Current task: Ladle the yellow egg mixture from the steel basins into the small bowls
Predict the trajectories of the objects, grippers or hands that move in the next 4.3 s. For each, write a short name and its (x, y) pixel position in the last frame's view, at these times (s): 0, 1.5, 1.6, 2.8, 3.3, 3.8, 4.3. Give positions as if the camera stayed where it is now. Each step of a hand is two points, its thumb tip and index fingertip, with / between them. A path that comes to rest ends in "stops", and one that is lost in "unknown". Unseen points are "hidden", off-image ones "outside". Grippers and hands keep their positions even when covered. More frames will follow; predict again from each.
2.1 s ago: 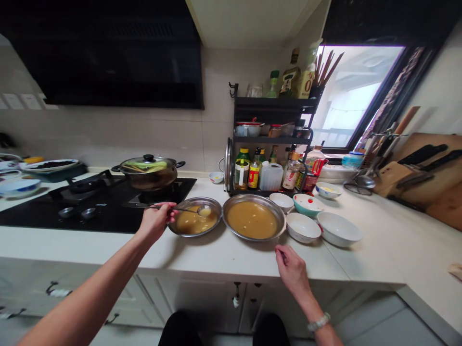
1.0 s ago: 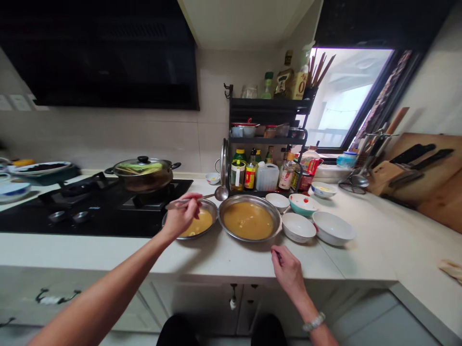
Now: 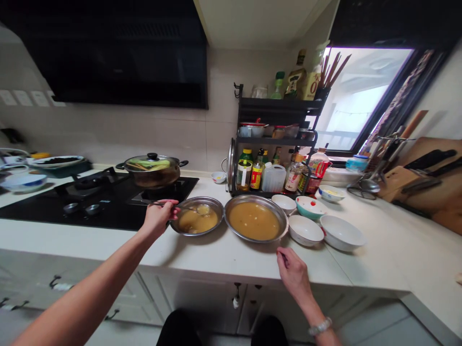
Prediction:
steel ladle: (184, 209) hidden (182, 212) (206, 197) (225, 203) (182, 212) (179, 213)

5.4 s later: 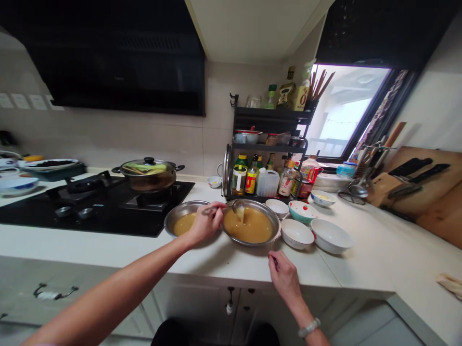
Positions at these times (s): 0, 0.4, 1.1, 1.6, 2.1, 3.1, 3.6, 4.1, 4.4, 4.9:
steel ladle: (224, 207) (192, 201) (180, 218) (183, 211) (216, 202) (176, 220) (177, 215) (201, 200) (223, 204) (181, 209)
left hand: (222, 211)/(227, 210) (187, 205)/(191, 202) (171, 214)/(173, 213) (175, 205)/(177, 204) (212, 199)/(214, 199) (169, 217)/(172, 215) (168, 210)/(171, 209) (195, 195)/(197, 194) (219, 207)/(224, 208) (176, 208)/(180, 208)

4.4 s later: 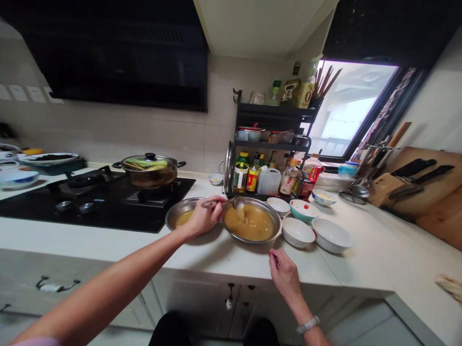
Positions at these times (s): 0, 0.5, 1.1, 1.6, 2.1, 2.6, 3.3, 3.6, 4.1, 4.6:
steel ladle: (225, 202) (182, 205) (178, 217) (177, 210) (199, 195) (220, 203) (177, 215) (179, 215) (187, 203) (222, 204)
left hand: (221, 205)/(226, 205) (178, 205)/(181, 205) (171, 211)/(173, 210) (169, 206)/(171, 204) (193, 189)/(195, 188) (217, 207)/(221, 205) (173, 213)/(175, 212) (172, 210)/(173, 209) (180, 196)/(181, 197) (216, 206)/(221, 206)

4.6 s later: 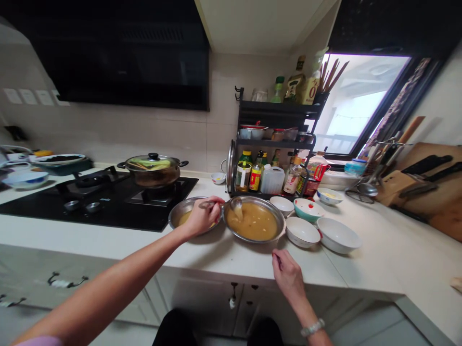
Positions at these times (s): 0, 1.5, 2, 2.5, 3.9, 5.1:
steel ladle: (224, 204) (187, 206) (217, 201) (196, 197) (195, 201) (216, 222)
left hand: (219, 205)/(224, 205) (178, 201)/(180, 201) (211, 198)/(214, 198) (191, 199)/(195, 197) (188, 196)/(189, 195) (216, 236)/(216, 235)
right hand: (275, 254)/(270, 253) (275, 254)/(270, 253) (275, 254)/(270, 253) (275, 254)/(270, 253) (275, 254)/(270, 253) (217, 248)/(206, 234)

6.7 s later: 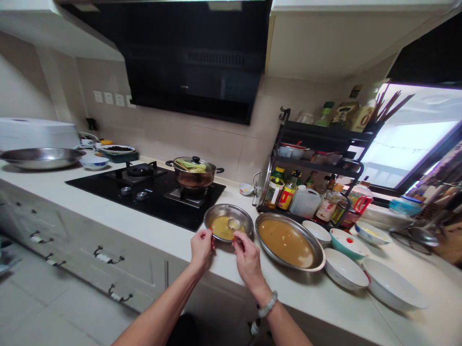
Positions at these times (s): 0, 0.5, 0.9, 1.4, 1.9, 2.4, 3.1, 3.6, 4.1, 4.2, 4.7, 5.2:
steel ladle: (237, 232) (247, 231) (246, 231) (244, 234) (249, 233) (257, 239) (276, 234) (311, 247) (270, 236) (266, 240) (262, 235) (292, 236)
right hand: (237, 239)/(231, 235) (258, 238)/(257, 235) (252, 240)/(253, 231) (248, 239)/(249, 239) (259, 245)/(251, 238) (270, 249)/(265, 245) (299, 238)/(299, 239) (328, 258)/(325, 253) (284, 253)/(279, 246) (274, 250)/(267, 245) (279, 238)/(278, 238) (314, 240)/(316, 240)

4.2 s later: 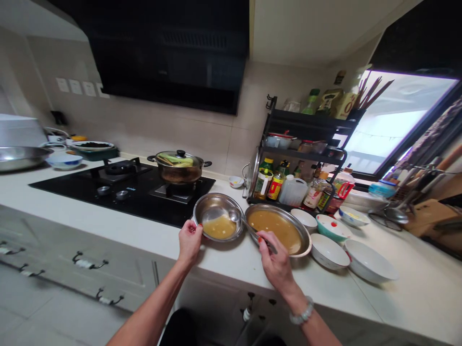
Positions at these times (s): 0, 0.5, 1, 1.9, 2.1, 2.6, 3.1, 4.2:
steel ladle: (255, 232) (251, 227) (280, 225) (257, 233) (247, 232) (256, 227) (303, 233) (249, 231)
right hand: (262, 241)/(255, 236) (267, 228)/(267, 228) (300, 228)/(302, 228) (263, 243)/(256, 237) (257, 239)/(252, 235) (275, 228)/(277, 228) (320, 239)/(319, 237) (265, 234)/(263, 234)

